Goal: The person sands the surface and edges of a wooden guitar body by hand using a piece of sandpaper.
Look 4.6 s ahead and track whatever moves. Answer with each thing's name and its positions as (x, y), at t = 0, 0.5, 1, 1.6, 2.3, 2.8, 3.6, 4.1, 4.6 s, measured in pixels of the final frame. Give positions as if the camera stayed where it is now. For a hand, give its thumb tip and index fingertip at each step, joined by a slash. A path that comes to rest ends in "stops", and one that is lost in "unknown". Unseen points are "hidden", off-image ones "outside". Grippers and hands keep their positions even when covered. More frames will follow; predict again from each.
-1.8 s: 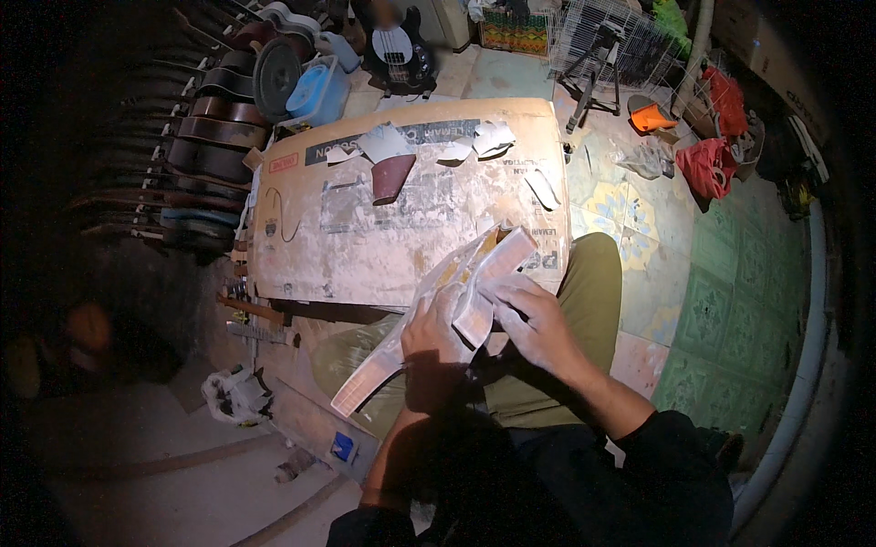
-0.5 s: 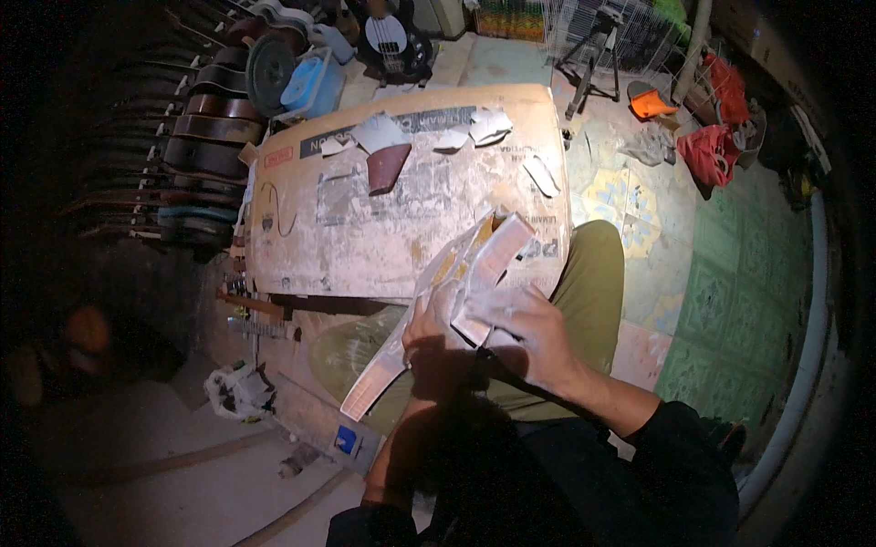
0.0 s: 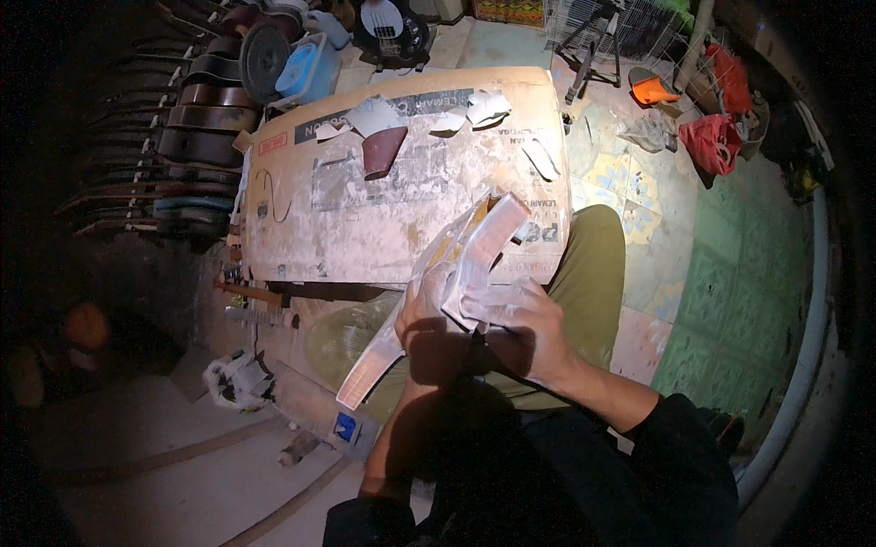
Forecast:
wooden guitar body: (445, 280) (448, 278) (439, 281) (386, 269) (367, 280) (353, 293) (346, 281) (342, 274) (349, 268)
gray sandpaper piece: (478, 304) (508, 253) (554, 185) (453, 214) (472, 216) (438, 212) (423, 216) (416, 223) (431, 196)
left hand: (473, 298)/(446, 269) (460, 300)/(444, 272) (450, 274)/(418, 255) (309, 208)/(320, 203) (328, 226)/(305, 225) (442, 239)/(396, 217) (418, 237)/(402, 218) (429, 232)/(405, 220) (450, 231)/(404, 216)
right hand: (488, 313)/(475, 291) (509, 266)/(495, 248) (544, 203)/(538, 181) (451, 221)/(440, 210) (469, 219)/(461, 213) (437, 208)/(442, 212) (417, 220)/(439, 214) (415, 222)/(441, 217) (416, 190)/(445, 192)

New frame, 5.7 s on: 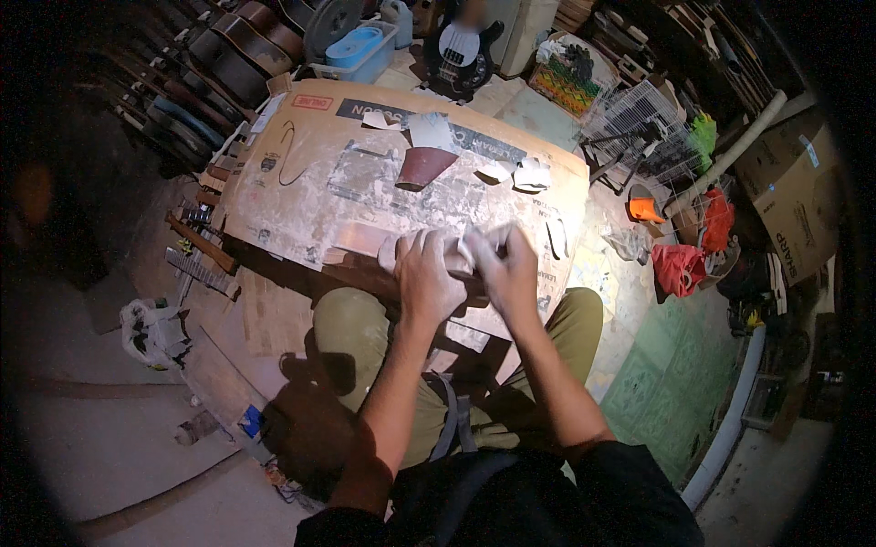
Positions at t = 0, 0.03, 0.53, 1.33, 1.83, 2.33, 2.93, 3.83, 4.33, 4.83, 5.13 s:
gray sandpaper piece: (471, 248) (492, 225) (476, 225) (459, 199) (481, 190) (481, 191) (487, 202) (476, 238) (492, 236) (491, 253) (487, 230)
small dark sanding block: hidden hidden hidden (544, 223) (479, 211) (476, 212) hidden hidden hidden hidden hidden
left hand: (457, 263)/(445, 238) (464, 266)/(448, 239) (454, 207)/(452, 216) (438, 203)/(429, 198) (455, 209)/(456, 193) (461, 214)/(463, 200) (474, 225)/(463, 204) (449, 263)/(446, 239) stops
right hand: (471, 236)/(490, 248) (478, 222)/(495, 235) (507, 210)/(507, 209) (515, 231)/(535, 209) (483, 226)/(509, 178) (479, 230)/(505, 180) (493, 224)/(508, 177) (478, 275)/(487, 237) (481, 259)/(499, 227) (479, 266)/(499, 235) (483, 259)/(488, 220)

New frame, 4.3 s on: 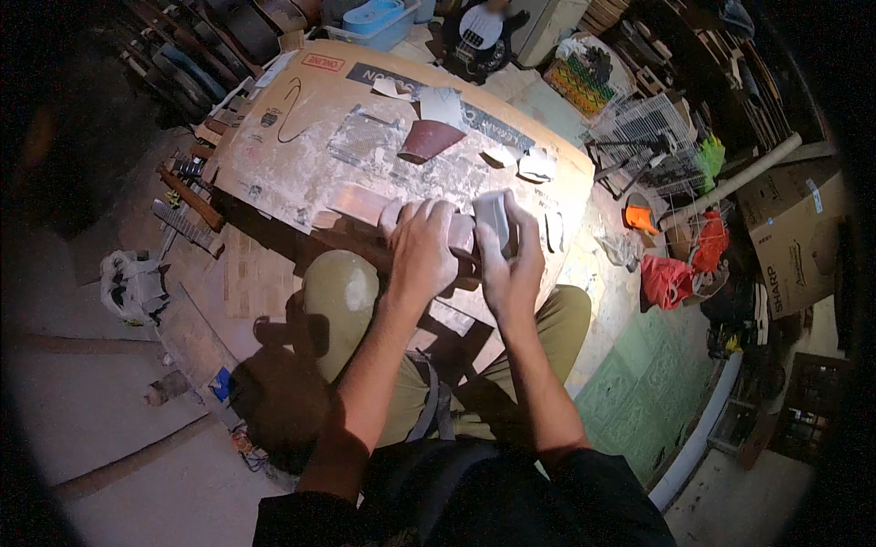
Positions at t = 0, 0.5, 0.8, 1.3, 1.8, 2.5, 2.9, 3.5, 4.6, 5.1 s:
gray sandpaper piece: (491, 219) (487, 236) (488, 212) (488, 200) (475, 222) (503, 205) (478, 250) (492, 215) (467, 243) (486, 198)
left hand: (444, 234)/(447, 219) (441, 232)/(444, 215) (441, 236)/(446, 216) (443, 237)/(447, 213) (453, 226)/(452, 209) (455, 240)/(455, 209) (438, 241)/(443, 211) (448, 238)/(445, 210) (441, 226)/(442, 208) (442, 227)/(445, 196)
right hand: (477, 241)/(499, 210) (474, 248)/(498, 218) (480, 240)/(490, 201) (499, 244)/(476, 195) (492, 244)/(472, 216) (498, 232)/(504, 196) (478, 267)/(477, 232) (483, 232)/(501, 203) (480, 263)/(471, 223) (489, 233)/(477, 200)

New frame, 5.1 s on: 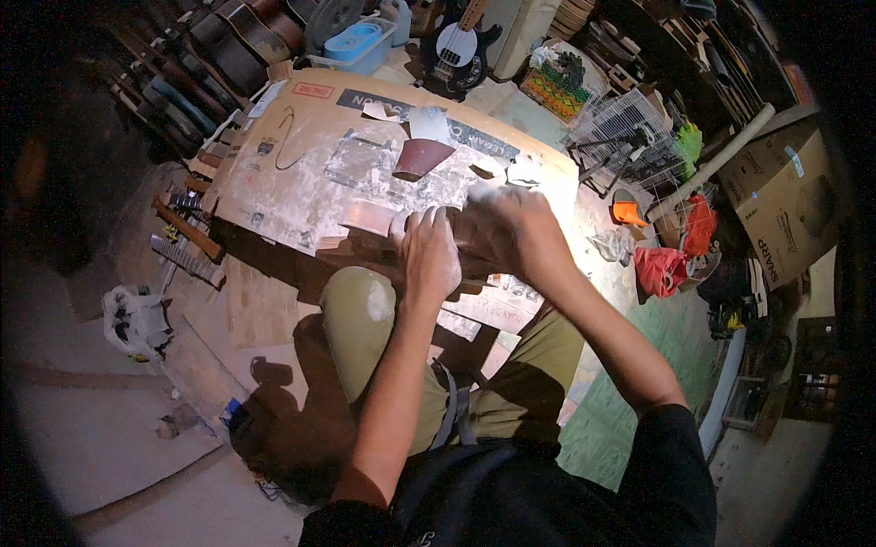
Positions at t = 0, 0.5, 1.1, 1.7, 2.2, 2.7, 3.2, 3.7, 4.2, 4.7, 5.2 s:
wooden guitar body: (408, 246) (413, 244) (422, 247) (409, 248) (404, 250) (412, 243) (424, 226) (413, 245) (424, 250) (408, 258) (412, 256)
gray sandpaper piece: (485, 202) (473, 224) (494, 198) (474, 212) (467, 220) (480, 220) (510, 206) (513, 246) (516, 252) (482, 228) (466, 211)
left hand: (446, 236)/(445, 207) (438, 232)/(440, 209) (441, 235)/(434, 209) (424, 233)/(420, 204) (425, 243)/(418, 204) (419, 237)/(419, 207) (454, 239)/(430, 204) (419, 222)/(418, 225) (459, 260)/(437, 227) (458, 248)/(455, 223) (458, 246)/(458, 222)
right hand: (491, 234)/(477, 205) (474, 247)/(487, 213) (482, 210)/(491, 186) (467, 240)/(464, 209) (465, 237)/(462, 209) (469, 238)/(480, 211) (501, 208)/(513, 190) (509, 245)/(520, 228) (507, 252)/(519, 230) (488, 262)/(471, 223) (488, 242)/(467, 204)

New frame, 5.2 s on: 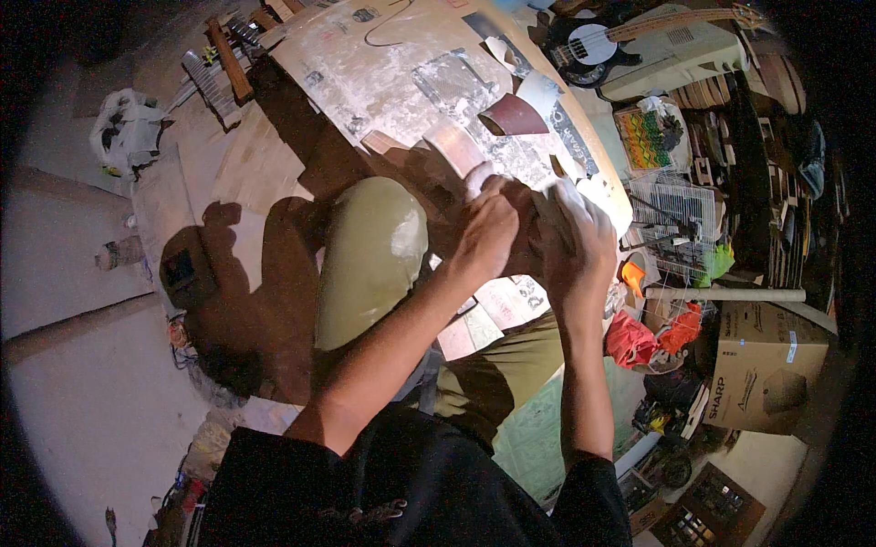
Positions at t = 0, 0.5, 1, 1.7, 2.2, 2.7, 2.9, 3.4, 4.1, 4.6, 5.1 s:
wooden guitar body: (463, 205) (473, 203) (469, 201) (466, 200) (465, 199) (462, 199) (461, 199) (489, 227) (480, 210) (483, 216) (479, 233)
gray sandpaper piece: (558, 205) (600, 292) (554, 261) (574, 230) (576, 230) (541, 263) (548, 248) (580, 291) (515, 294) (511, 292) (523, 303)
left hand: (513, 225)/(526, 203) (533, 240)/(536, 203) (511, 226)/(529, 204) (515, 228)/(531, 205) (516, 236)/(526, 205) (497, 230)/(518, 200) (495, 228)/(521, 201) (520, 223)/(519, 202) (507, 188)/(498, 189) (511, 208)/(487, 201) (487, 253)/(489, 210)
right hand: (557, 246)/(567, 202) (587, 305)/(609, 280) (543, 274)/(570, 242) (552, 253)/(581, 230) (570, 240)/(595, 222) (533, 271)/(564, 253) (537, 259)/(568, 243) (577, 286)/(594, 277) (515, 294)/(529, 290) (510, 290)/(524, 285) (522, 301)/(536, 296)

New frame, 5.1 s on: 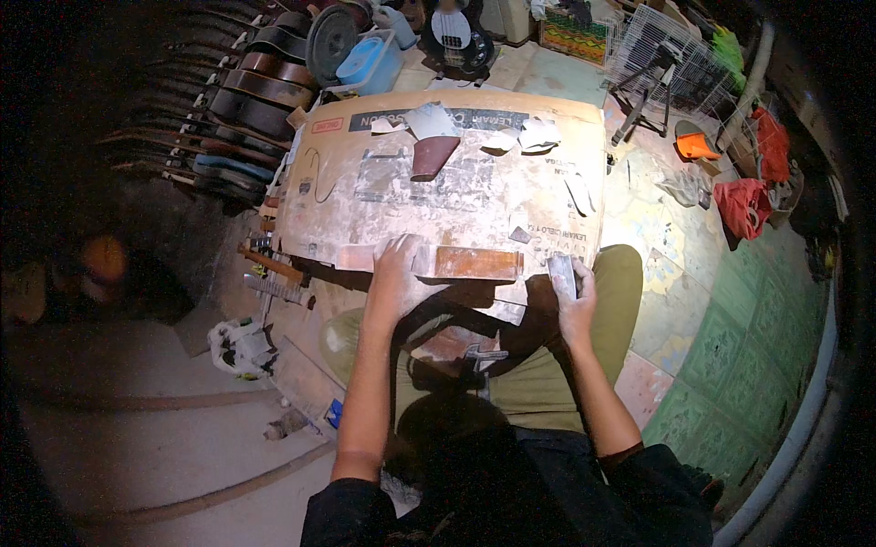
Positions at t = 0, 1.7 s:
wooden guitar body: (431, 267) (495, 243)
gray sandpaper piece: (563, 276) (550, 204)
left hand: (452, 274)/(425, 247) (517, 243)/(489, 226)
right hand: (557, 276)/(572, 260) (543, 223)/(549, 193)

